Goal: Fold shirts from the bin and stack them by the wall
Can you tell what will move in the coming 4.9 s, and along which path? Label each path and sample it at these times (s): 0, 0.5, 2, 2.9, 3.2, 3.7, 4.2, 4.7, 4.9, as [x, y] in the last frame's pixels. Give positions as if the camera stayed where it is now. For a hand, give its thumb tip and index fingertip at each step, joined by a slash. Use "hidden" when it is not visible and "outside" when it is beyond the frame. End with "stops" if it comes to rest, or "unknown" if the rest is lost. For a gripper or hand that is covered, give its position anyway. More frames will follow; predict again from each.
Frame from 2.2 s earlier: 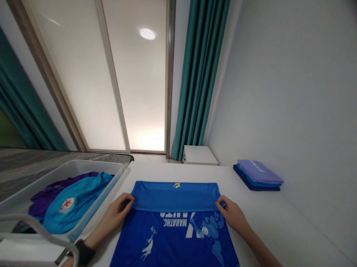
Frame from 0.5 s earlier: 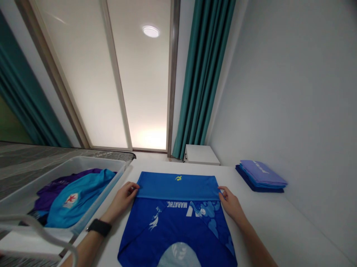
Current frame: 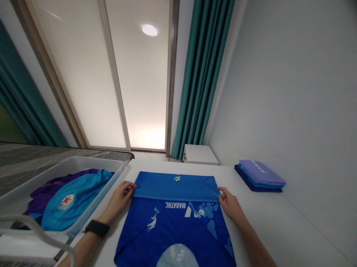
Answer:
left hand: [135, 188]/[137, 189] [137, 189]/[138, 189] [131, 185]/[134, 184] [139, 177]/[142, 171] [139, 176]/[143, 173] [139, 173]/[142, 172] [141, 171]/[142, 174] [140, 174]/[142, 173] [140, 174]/[141, 173]
right hand: [219, 195]/[216, 190] [218, 195]/[215, 192] [150, 173]/[150, 177] [152, 171]/[152, 175] [148, 173]/[149, 176] [146, 177]/[146, 178] [140, 190]/[138, 188] [142, 191]/[140, 192] [140, 189]/[138, 187]

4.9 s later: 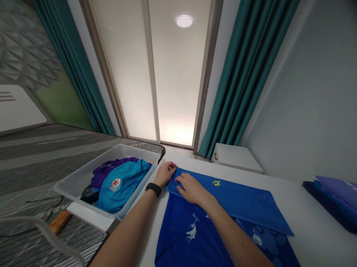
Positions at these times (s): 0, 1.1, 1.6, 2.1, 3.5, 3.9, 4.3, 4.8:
left hand: [175, 169]/[176, 168] [173, 178]/[179, 171] [172, 175]/[176, 166] [175, 182]/[178, 173] [192, 190]/[193, 176] [196, 195]/[197, 182] [217, 206]/[220, 194] [290, 232]/[291, 230]
right hand: [178, 187]/[174, 183] [175, 190]/[178, 176] [175, 190]/[178, 176] [175, 190]/[178, 176] [236, 205]/[232, 192] [241, 206]/[236, 192] [254, 197]/[242, 193] [300, 193]/[279, 195]

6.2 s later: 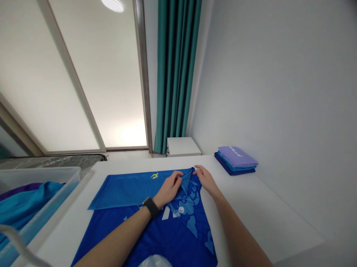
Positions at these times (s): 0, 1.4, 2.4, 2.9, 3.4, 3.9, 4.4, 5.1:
left hand: [181, 178]/[183, 176] [191, 201]/[196, 197] [189, 198]/[187, 199] [170, 185]/[170, 175] [128, 183]/[127, 174] [129, 183]/[127, 172] [137, 192]/[137, 178] [137, 185]/[138, 173]
right hand: [197, 170]/[193, 167] [192, 169]/[190, 166] [184, 178]/[182, 170] [184, 178]/[183, 169] [186, 178]/[188, 169] [182, 176]/[184, 166] [171, 185]/[175, 173] [171, 179]/[175, 169]

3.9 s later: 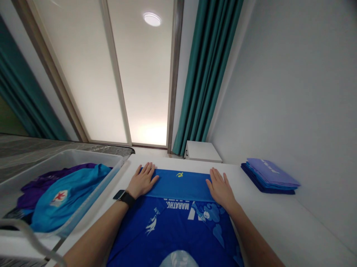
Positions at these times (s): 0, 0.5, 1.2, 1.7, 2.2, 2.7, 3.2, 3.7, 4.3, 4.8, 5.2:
blue marathon T-shirt: [178, 214] [178, 214] [178, 214] [178, 214] [178, 214] [178, 214] [178, 214] [178, 214] [180, 203] stops
left hand: [159, 177]/[157, 167] [165, 186]/[165, 173] [165, 180]/[166, 169] [165, 180]/[166, 169] [154, 174]/[152, 166] [140, 165]/[143, 162] [145, 162]/[146, 162] [145, 162]/[145, 164] stops
right hand: [207, 181]/[210, 170] [196, 186]/[200, 176] [196, 181]/[199, 172] [209, 180]/[211, 171] [209, 180]/[211, 172] [214, 177]/[214, 171] [218, 175]/[215, 172] [218, 175]/[214, 172] [220, 169]/[217, 169] [215, 172]/[214, 170] [216, 173]/[216, 173]

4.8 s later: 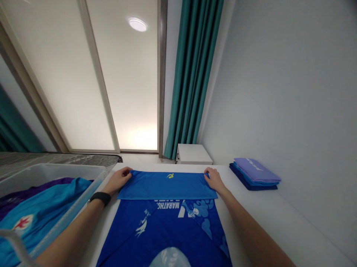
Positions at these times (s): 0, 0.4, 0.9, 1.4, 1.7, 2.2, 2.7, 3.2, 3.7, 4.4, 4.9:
blue marathon T-shirt: [169, 214] [169, 215] [169, 213] [168, 209] [169, 209] [169, 215] [169, 222] [169, 225] [168, 217] [162, 226] [162, 225]
left hand: [132, 174]/[133, 173] [132, 174]/[131, 175] [135, 172]/[131, 171] [128, 166]/[127, 167] [125, 169]/[123, 170] [117, 179]/[117, 181] [120, 217]/[120, 217] [116, 214]/[118, 217] [119, 211]/[128, 212] [106, 211]/[113, 214] [111, 220]/[118, 223]
right hand: [205, 175]/[204, 173] [206, 177]/[206, 177] [202, 171]/[203, 172] [209, 166]/[207, 166] [212, 169]/[211, 169] [219, 178]/[217, 180] [219, 209]/[218, 207] [221, 211]/[216, 206] [215, 209]/[210, 205] [218, 210]/[214, 207] [216, 215]/[211, 214]

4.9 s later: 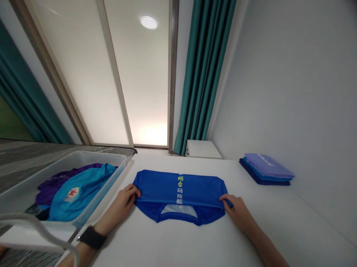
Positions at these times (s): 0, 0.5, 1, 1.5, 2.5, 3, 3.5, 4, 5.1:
blue marathon T-shirt: [179, 195] [179, 194] [180, 194] [183, 195] [183, 195] [183, 195] [183, 195] [183, 195] [187, 199]
left hand: [135, 196]/[140, 199] [133, 194]/[139, 199] [133, 195]/[140, 194] [154, 190]/[159, 178] [175, 192]/[173, 180] [164, 189]/[166, 178] [151, 175]/[156, 174] [150, 175]/[155, 175] [156, 179]/[159, 174]
right hand: [224, 201]/[219, 201] [226, 199]/[221, 200] [226, 199]/[221, 196] [209, 191]/[204, 182] [186, 191]/[186, 179] [197, 192]/[193, 179] [161, 206]/[161, 205] [152, 206]/[149, 208] [168, 179]/[166, 180]

